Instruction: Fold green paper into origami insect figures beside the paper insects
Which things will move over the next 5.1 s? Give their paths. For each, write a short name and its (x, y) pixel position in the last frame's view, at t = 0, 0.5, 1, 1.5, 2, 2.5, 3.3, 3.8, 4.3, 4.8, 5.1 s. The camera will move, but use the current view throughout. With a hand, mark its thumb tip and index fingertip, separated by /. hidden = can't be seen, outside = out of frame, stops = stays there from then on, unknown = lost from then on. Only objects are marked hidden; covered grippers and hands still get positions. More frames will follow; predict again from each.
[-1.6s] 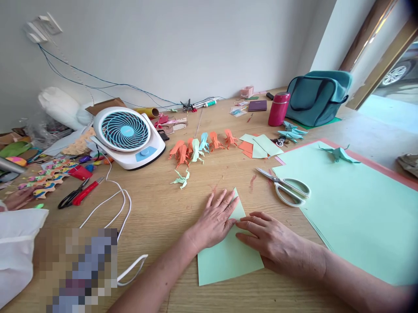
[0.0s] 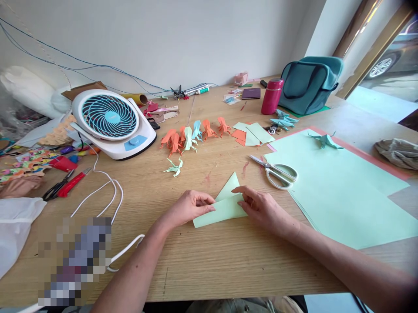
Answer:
light green folded paper sheet: (225, 205) (233, 199) (232, 195) (232, 196) (232, 200) (217, 186) (235, 203) (227, 189) (226, 189) (230, 193) (231, 196)
left hand: (217, 210)/(216, 210) (221, 213)/(233, 209) (229, 222)/(241, 212) (225, 214)/(240, 208) (222, 210)/(237, 198) (206, 190)/(205, 175) (228, 217)/(227, 190) (215, 197)/(215, 179) (219, 204)/(212, 175) (219, 206)/(219, 181) (221, 209)/(222, 184)
right hand: (242, 202)/(234, 194) (243, 200)/(235, 200) (246, 200)/(238, 201) (249, 210)/(241, 201) (245, 204)/(235, 197) (250, 194)/(238, 177) (246, 195)/(256, 202) (249, 192)/(248, 186) (250, 187)/(247, 185) (247, 198)/(249, 197) (245, 200)/(245, 197)

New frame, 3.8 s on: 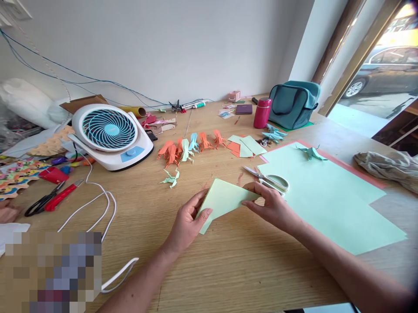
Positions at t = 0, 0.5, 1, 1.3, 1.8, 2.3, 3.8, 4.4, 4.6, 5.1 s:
light green folded paper sheet: (223, 199) (222, 199) (226, 204) (227, 206) (230, 210) (230, 198) (228, 202) (227, 206) stops
left hand: (212, 208)/(211, 190) (215, 215)/(208, 186) (216, 217)/(215, 192) (218, 220)/(219, 194) (222, 225)/(226, 199) (222, 209)/(228, 186) (222, 207)/(226, 201) (222, 209)/(227, 208) stops
right hand: (244, 202)/(243, 196) (245, 197)/(242, 196) (243, 208)/(244, 207) (240, 210)/(241, 207) (240, 212)/(240, 208) (235, 201)/(237, 197) (236, 199)/(236, 201) (234, 202)/(233, 205) (234, 201)/(234, 205) (236, 199)/(236, 207)

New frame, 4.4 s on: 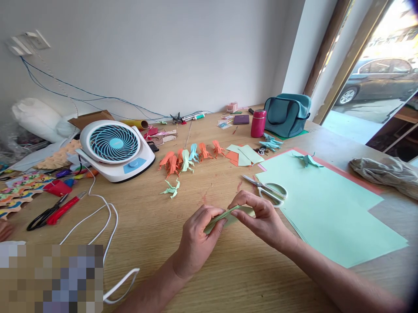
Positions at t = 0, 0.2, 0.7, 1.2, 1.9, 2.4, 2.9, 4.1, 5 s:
light green folded paper sheet: (226, 216) (226, 216) (227, 219) (227, 220) (226, 218) (227, 207) (222, 203) (219, 244) (222, 227)
left hand: (221, 219)/(226, 218) (221, 219)/(226, 218) (221, 220)/(226, 219) (220, 219)/(225, 218) (216, 215)/(219, 215) (196, 199)/(192, 188) (200, 204)/(197, 189) (213, 213)/(214, 196) (237, 278)/(242, 242)
right hand: (232, 211)/(231, 215) (232, 210)/(232, 214) (234, 209)/(235, 216) (234, 208)/(234, 214) (233, 208)/(235, 213) (247, 193)/(248, 197) (247, 198)/(247, 201) (243, 241)/(243, 241) (255, 262)/(241, 252)

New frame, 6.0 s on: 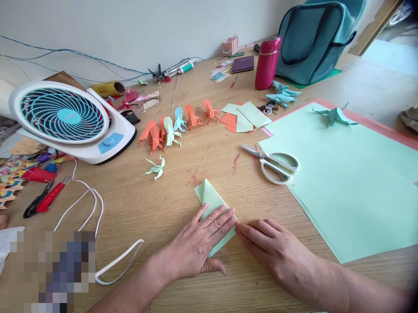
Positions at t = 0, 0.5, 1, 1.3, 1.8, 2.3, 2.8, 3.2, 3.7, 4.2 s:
light green folded paper sheet: (217, 216) (217, 227) (215, 226) (212, 226) (213, 226) (212, 228) (215, 225) (217, 225) (227, 235) (236, 234)
left hand: (229, 278)/(236, 221) (224, 257)/(232, 207) (223, 241)/(231, 198) (208, 191)/(212, 170) (212, 182)/(218, 178) (216, 179)/(219, 179) (218, 177)/(216, 181) (208, 173)/(203, 187) (227, 204)/(229, 197) (227, 214)/(227, 205)
right hand: (254, 254)/(240, 245) (254, 252)/(239, 244) (254, 257)/(241, 244) (254, 256)/(238, 243) (252, 256)/(238, 243) (248, 241)/(236, 233) (240, 222)/(231, 214) (236, 218)/(242, 219) (242, 207)/(253, 218) (247, 208)/(256, 218)

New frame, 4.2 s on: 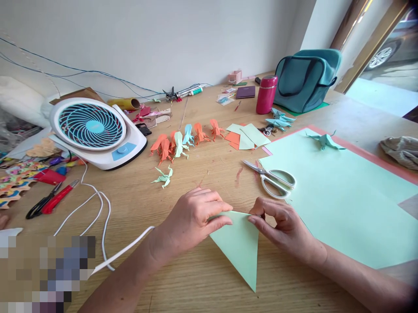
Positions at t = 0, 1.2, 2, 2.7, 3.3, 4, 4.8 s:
light green folded paper sheet: (240, 241) (247, 253) (248, 257) (245, 231) stops
left hand: (232, 221)/(232, 213) (235, 222)/(236, 226) (238, 224)/(236, 229) (223, 210)/(227, 196) (220, 203)/(222, 197) (219, 201)/(221, 203) (219, 206)/(224, 198)
right hand: (250, 217)/(258, 227) (248, 224)/(242, 226) (247, 223)/(245, 229) (259, 208)/(263, 216) (260, 209)/(263, 217) (259, 211)/(262, 218) (259, 206)/(261, 215)

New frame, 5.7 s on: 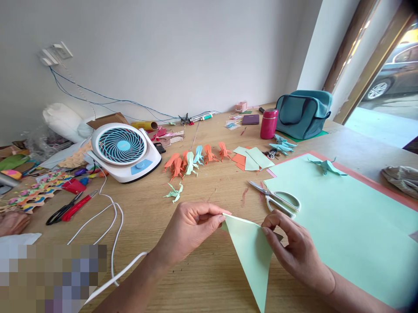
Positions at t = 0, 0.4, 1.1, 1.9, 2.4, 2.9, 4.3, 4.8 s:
light green folded paper sheet: (251, 250) (247, 251) (246, 275) (241, 267) (235, 263) (235, 262) (234, 255) (218, 234)
left hand: (224, 218)/(231, 218) (222, 213)/(227, 221) (228, 223)/(230, 234) (226, 213)/(220, 224) (229, 215)/(223, 226) (239, 227)/(236, 233) (234, 221)/(227, 231) (216, 202)/(210, 209)
right hand: (266, 230)/(268, 237) (261, 231)/(262, 239) (242, 232)/(243, 240) (243, 236)/(239, 233) (243, 235)/(241, 239) (246, 236)/(245, 243) (249, 236)/(247, 245) (248, 232)/(249, 244)

